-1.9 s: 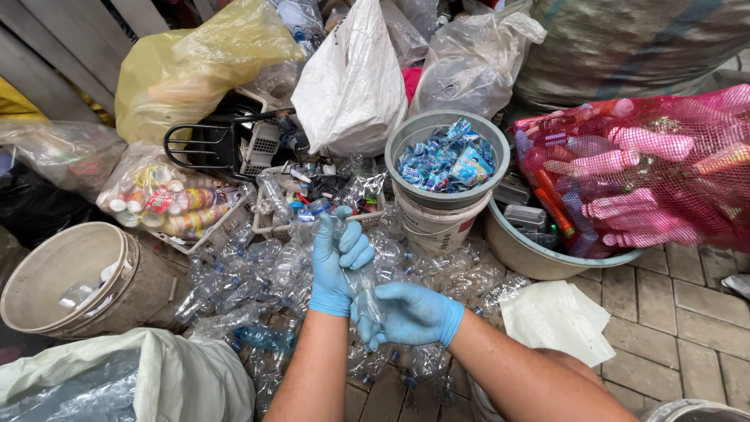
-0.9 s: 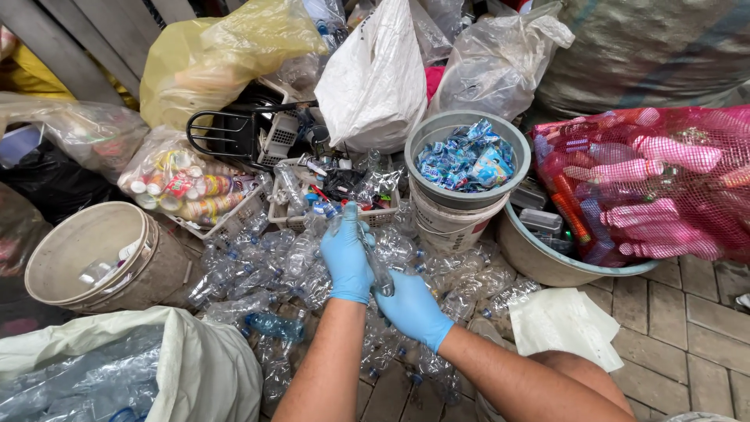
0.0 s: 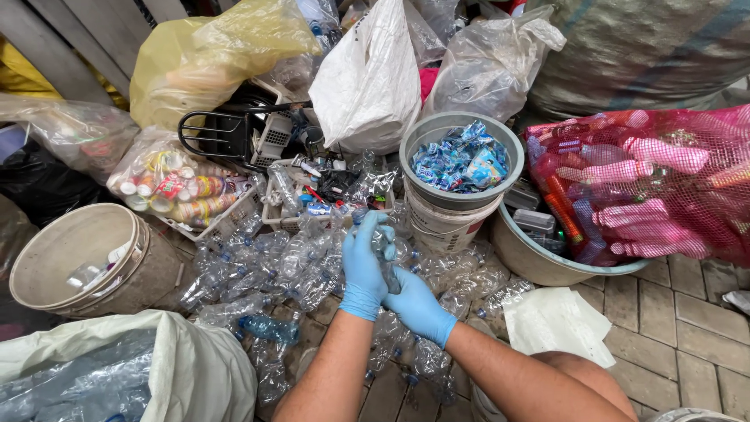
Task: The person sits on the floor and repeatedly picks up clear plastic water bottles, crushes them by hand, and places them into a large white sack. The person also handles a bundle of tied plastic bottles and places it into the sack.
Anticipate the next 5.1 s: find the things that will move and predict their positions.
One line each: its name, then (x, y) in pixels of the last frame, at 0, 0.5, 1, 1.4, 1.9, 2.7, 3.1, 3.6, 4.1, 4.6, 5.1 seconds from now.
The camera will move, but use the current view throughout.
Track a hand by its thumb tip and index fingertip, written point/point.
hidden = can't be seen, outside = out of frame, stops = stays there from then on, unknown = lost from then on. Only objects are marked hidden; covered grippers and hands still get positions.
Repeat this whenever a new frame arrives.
small clear plastic bottle: (381, 256) (384, 266) (363, 249) (395, 222) (398, 234) (408, 229) (394, 235) (406, 233) (414, 246) (423, 254) (440, 262)
left hand: (373, 212)/(381, 220) (399, 232)/(392, 250) (333, 216)/(363, 227) (397, 221)/(375, 206) (382, 223)/(392, 200) (397, 224)/(403, 207) (396, 222)/(391, 207) (415, 234)/(410, 207) (430, 244)/(423, 214) (432, 248)/(436, 220) (457, 269)/(454, 233)
right hand: (374, 289)/(379, 290) (375, 307)/(380, 314) (380, 290)/(386, 286) (391, 261)/(405, 247) (404, 238)/(396, 239) (391, 254)/(405, 240) (402, 255)/(404, 262) (398, 246)/(394, 252) (407, 253)/(400, 257) (419, 244)/(413, 233) (432, 236)/(431, 235)

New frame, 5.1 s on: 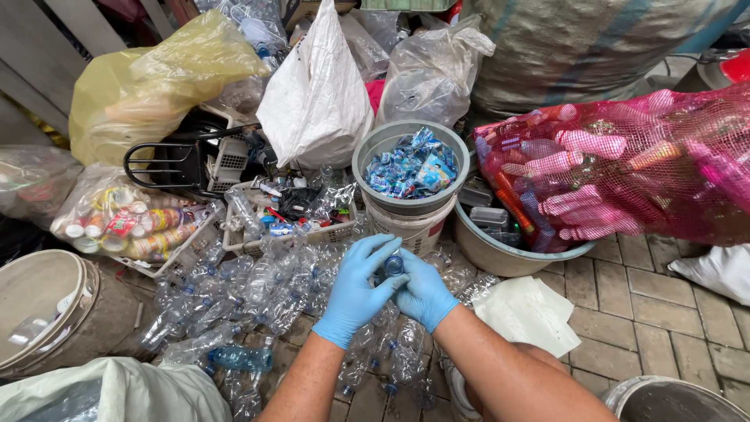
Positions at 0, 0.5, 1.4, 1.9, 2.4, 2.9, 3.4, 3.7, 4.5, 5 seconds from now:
small clear plastic bottle: (393, 270) (398, 264) (389, 253) (371, 258) (370, 253) (370, 250) (362, 257) (367, 253) (356, 257) (348, 263)
left hand: (408, 275)/(401, 240) (406, 283)/(408, 244) (387, 261)/(347, 225) (370, 258)/(374, 250) (366, 248)/(368, 232) (365, 239)/(361, 235) (363, 248)/(366, 245) (369, 246)/(372, 243) (355, 251)/(366, 250) (340, 244)/(330, 242)
right hand: (385, 245)/(383, 245) (403, 220)/(378, 240) (397, 219)/(390, 232) (376, 243)/(379, 268) (372, 233)/(362, 251) (375, 240)/(367, 253) (366, 250)/(363, 258) (366, 248)/(363, 259) (360, 252)/(353, 262) (369, 234)/(358, 253)

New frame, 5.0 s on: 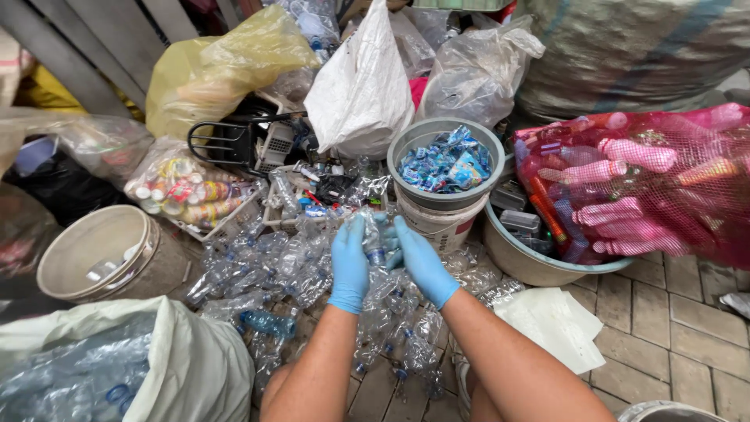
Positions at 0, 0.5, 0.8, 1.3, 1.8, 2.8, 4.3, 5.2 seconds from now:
small clear plastic bottle: (371, 238) (63, 366) (43, 389) (42, 392) hidden hidden hidden hidden
left hand: (366, 219)/(358, 218) (89, 346)/(72, 327) (63, 378)/(42, 367) (79, 381)/(46, 373) (81, 387)/(10, 378) (395, 332)/(389, 327) (356, 246)/(349, 246) (378, 237)/(381, 247)
right hand: (394, 214)/(382, 232) (372, 282)/(386, 289) (362, 307)/(371, 306) (337, 323)/(347, 320) (334, 324)/(342, 317) (388, 268)/(394, 269) (360, 249)/(362, 247) (389, 225)/(389, 238)

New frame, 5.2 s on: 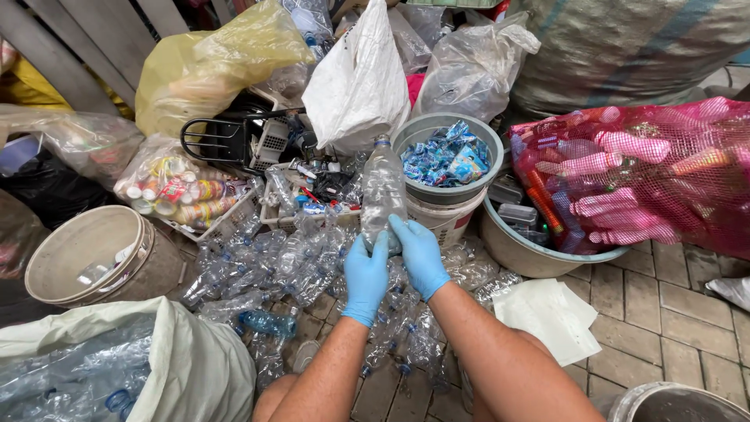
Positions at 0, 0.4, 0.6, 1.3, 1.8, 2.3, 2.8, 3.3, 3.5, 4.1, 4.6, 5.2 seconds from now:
large clear plastic bottle: (382, 197) (405, 211) (401, 215) (383, 222) (391, 219) (390, 220) (389, 228) (387, 243) (388, 249) (393, 252) stops
left hand: (384, 230)/(386, 240) (393, 236)/(386, 230) (387, 234)/(392, 233) (376, 219)/(380, 224) (369, 217)/(375, 220) (368, 221)/(373, 227) (373, 214)/(376, 225) (382, 212)/(382, 212) (376, 215)/(382, 215) (392, 223)/(389, 218) (396, 226)/(397, 225) (387, 230)/(391, 230)
right hand: (392, 219)/(392, 231) (389, 216)/(394, 210) (389, 213)/(393, 211) (391, 209)/(379, 235) (403, 203)/(392, 224) (400, 210)/(389, 232) (394, 214)/(388, 229) (386, 221)/(383, 232) (391, 230)/(387, 237) (395, 226)/(390, 235) (396, 220)/(394, 226) (392, 231)/(392, 237)

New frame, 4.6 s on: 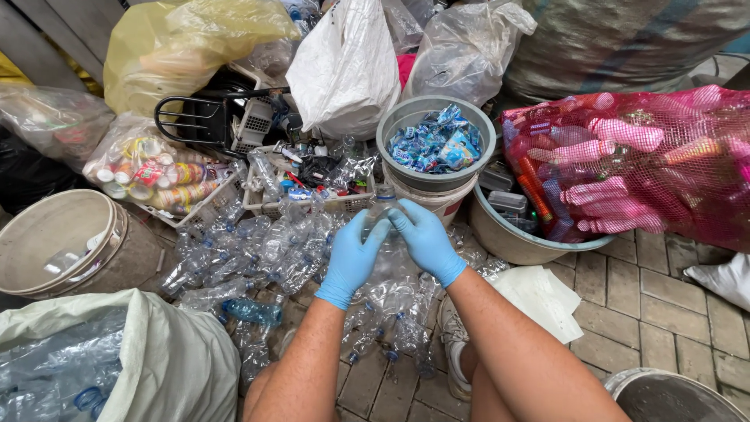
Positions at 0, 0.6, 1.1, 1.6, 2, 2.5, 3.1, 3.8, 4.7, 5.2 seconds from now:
large clear plastic bottle: (388, 244) (386, 244) (384, 243) (381, 251) (376, 243) (358, 229) (370, 228) (330, 222) (323, 227) (316, 212)
left hand: (387, 217)/(389, 215) (378, 220)/(382, 220) (385, 215)/(383, 206) (383, 219)/(383, 215) (367, 221)/(369, 222) (356, 203)/(356, 201) (388, 219)/(402, 226) (322, 202)/(341, 193) (308, 204)/(332, 200) (304, 206)/(326, 188)
right hand: (387, 209)/(385, 216) (383, 221)/(382, 228) (388, 220)/(378, 221) (386, 221)/(379, 237) (382, 221)/(380, 233) (372, 232)/(372, 249) (370, 227)/(379, 251) (355, 226)/(360, 244) (349, 243)/(360, 269) (345, 245)/(351, 276)

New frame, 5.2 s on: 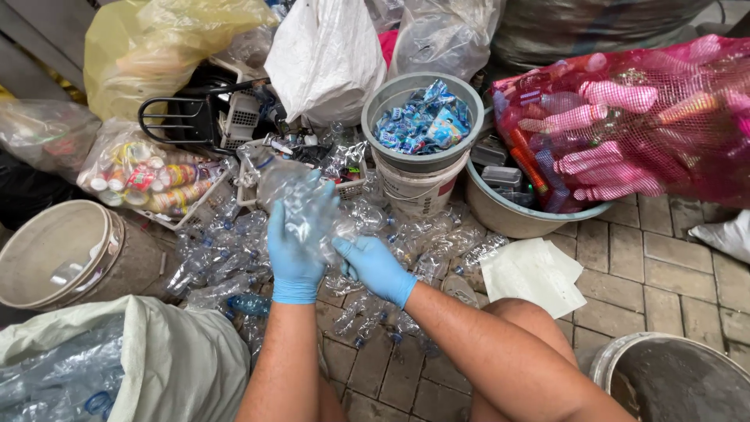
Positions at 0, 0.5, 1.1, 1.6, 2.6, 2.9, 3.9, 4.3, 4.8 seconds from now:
large clear plastic bottle: (300, 203) (358, 160) (358, 164) (365, 157) (358, 165) (336, 176) (339, 181) (340, 182) (352, 185)
left hand: (285, 198)/(307, 178) (359, 200)/(348, 188) (361, 207)/(357, 225) (361, 200)/(362, 211) (362, 200)/(367, 205) (345, 198)/(361, 180) (361, 202)/(369, 192) (362, 208)/(362, 202) (363, 204)/(357, 193)
right hand: (334, 233)/(342, 263) (372, 190)/(369, 205) (371, 201)/(374, 214) (374, 191)/(373, 206) (363, 207)/(363, 220) (352, 230)/(362, 251) (381, 215)/(345, 225) (370, 223)/(349, 227) (357, 218)/(350, 226)

